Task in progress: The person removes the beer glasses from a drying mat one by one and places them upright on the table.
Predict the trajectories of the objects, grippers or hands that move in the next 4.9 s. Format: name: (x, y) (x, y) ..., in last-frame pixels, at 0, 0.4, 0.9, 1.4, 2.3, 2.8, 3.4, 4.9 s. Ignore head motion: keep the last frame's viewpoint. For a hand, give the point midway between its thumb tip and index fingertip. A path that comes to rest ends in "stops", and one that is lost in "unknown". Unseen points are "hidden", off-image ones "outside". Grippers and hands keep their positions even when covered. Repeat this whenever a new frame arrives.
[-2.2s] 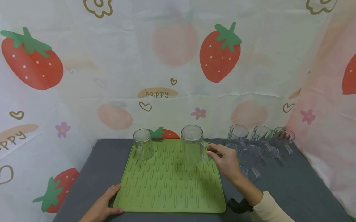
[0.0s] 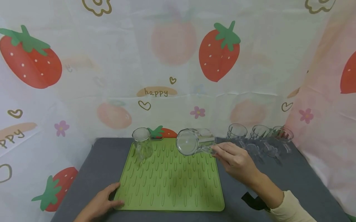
clear beer mug with handle: (194, 142) (192, 143) (190, 145) (187, 148) (184, 150) (184, 150) (185, 147) (183, 150)
left hand: (126, 185) (134, 162) (143, 136) (166, 131) (181, 137) (181, 136) (181, 137) (175, 143)
right hand: (208, 149) (206, 151) (204, 152) (201, 154) (198, 158) (197, 157) (197, 159) (203, 144)

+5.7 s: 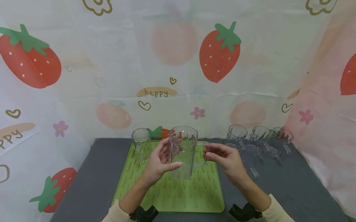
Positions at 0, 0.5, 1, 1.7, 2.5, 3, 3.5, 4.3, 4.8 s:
clear beer mug with handle: (183, 153) (183, 152) (183, 151) (198, 140) (232, 130) (251, 132) (271, 135) (278, 152) (273, 160)
left hand: (175, 147) (176, 146) (176, 145) (173, 145) (143, 156) (130, 165) (125, 174) (124, 183) (124, 187)
right hand: (201, 148) (201, 148) (202, 147) (216, 141) (246, 136) (264, 140) (282, 145) (285, 159) (279, 166)

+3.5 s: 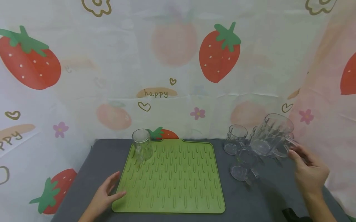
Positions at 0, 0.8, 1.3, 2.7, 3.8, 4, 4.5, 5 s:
clear beer mug with handle: (271, 135) (278, 152) (273, 160) (266, 164) stops
left hand: (125, 174) (124, 184) (124, 188) (125, 192) stops
right hand: (282, 145) (286, 159) (280, 166) (272, 174) (285, 167) (285, 159) (256, 147) (223, 143)

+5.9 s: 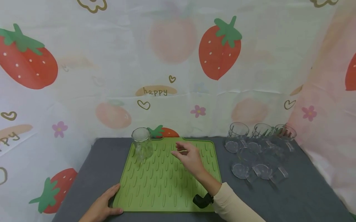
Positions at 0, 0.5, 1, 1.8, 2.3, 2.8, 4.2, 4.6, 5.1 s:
right hand: (171, 145) (154, 148) (147, 151) (139, 152) (139, 151) (143, 152) (155, 144) (157, 144) (160, 144)

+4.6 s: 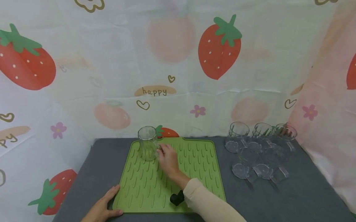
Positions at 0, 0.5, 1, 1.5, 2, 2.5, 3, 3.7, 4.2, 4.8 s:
clear beer mug with handle: (148, 144) (149, 144) (157, 142) (166, 139) (176, 141) (191, 142) (200, 144) (202, 142) (201, 143) (200, 144)
left hand: (125, 192) (125, 191) (125, 191) (125, 191) (125, 191) (125, 191) (125, 191) (125, 191) (125, 191) (129, 175)
right hand: (157, 145) (160, 144) (168, 144) (178, 143) (189, 145) (204, 147) (212, 151) (214, 149) (214, 151) (215, 152)

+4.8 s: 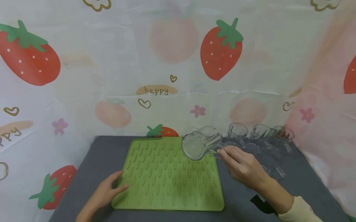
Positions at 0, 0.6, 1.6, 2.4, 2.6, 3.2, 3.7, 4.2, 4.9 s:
clear beer mug with handle: (200, 143) (198, 145) (194, 146) (192, 149) (192, 149) (191, 145) (190, 140) (187, 146) (190, 151)
left hand: (129, 173) (147, 150) (176, 134) (189, 134) (189, 133) (187, 134) (185, 136) (180, 138) (183, 145)
right hand: (215, 151) (213, 153) (209, 155) (207, 157) (207, 157) (208, 153) (211, 149) (215, 144) (209, 144)

